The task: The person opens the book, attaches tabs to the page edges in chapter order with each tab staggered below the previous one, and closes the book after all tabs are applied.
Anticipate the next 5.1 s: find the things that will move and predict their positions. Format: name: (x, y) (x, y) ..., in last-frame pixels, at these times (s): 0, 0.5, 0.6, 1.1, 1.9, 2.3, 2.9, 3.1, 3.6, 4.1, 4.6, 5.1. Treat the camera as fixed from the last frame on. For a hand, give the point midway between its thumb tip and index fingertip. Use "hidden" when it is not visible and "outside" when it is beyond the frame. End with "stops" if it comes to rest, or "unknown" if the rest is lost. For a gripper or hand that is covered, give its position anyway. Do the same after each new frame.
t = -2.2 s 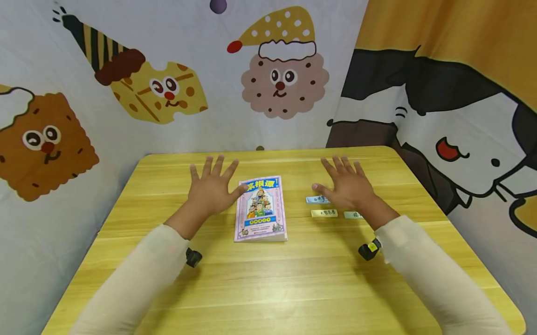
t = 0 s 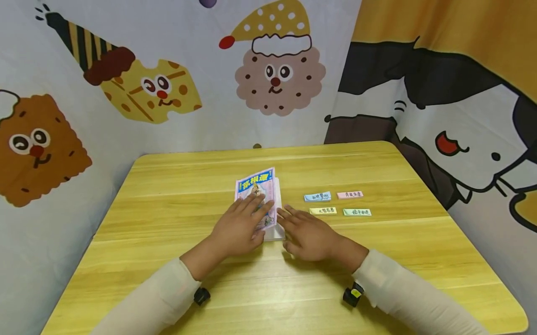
illustrated paperback book: (258, 205) (257, 209) (255, 209) (241, 208) (239, 210) (245, 210) stops
left hand: (269, 216) (241, 202) (235, 201) (224, 214) (252, 236) (260, 239) (264, 237) stops

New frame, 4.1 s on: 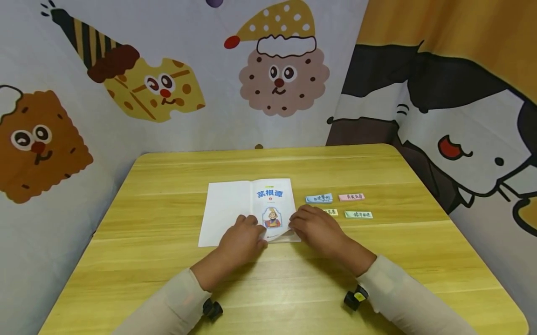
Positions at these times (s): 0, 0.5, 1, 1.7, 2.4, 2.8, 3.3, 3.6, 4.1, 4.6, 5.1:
left hand: (266, 240) (266, 240) (266, 236) (262, 225) (254, 204) (248, 203) (248, 213) (247, 218) (256, 232) (256, 233) (262, 234)
right hand: (293, 229) (286, 224) (283, 223) (283, 235) (284, 239) (285, 239) unknown

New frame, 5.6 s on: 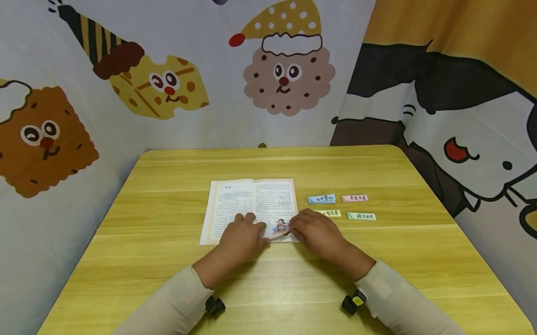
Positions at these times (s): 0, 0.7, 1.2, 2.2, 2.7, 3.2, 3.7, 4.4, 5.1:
left hand: (268, 237) (266, 233) (266, 214) (249, 207) (251, 222) (258, 232) (267, 235) (268, 236) (266, 232)

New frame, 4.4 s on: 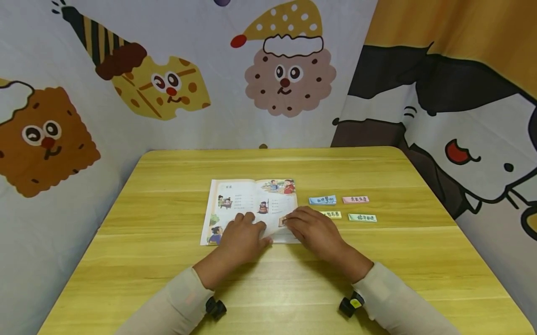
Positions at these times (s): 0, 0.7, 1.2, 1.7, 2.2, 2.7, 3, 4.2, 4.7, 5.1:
left hand: (268, 237) (266, 233) (263, 227) (258, 206) (251, 204) (248, 222) (254, 234) (259, 237) stops
right hand: (289, 227) (295, 227) (287, 242) (287, 241) (287, 241) (287, 241) (287, 242) (304, 221) (316, 204) (320, 200)

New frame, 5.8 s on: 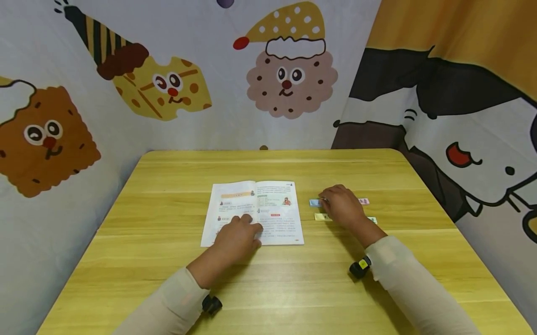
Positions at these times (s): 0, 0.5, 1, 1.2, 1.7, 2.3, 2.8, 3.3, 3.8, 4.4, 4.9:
blue index tab: (321, 202) (321, 203) (321, 202) (322, 202) (321, 202) (321, 201) (318, 198) (314, 196) (310, 194) (308, 193) (305, 192)
right hand: (322, 200) (321, 202) (322, 203) (322, 204) (324, 203) (324, 200) (316, 195) (309, 196) (305, 194) (303, 192) (301, 192)

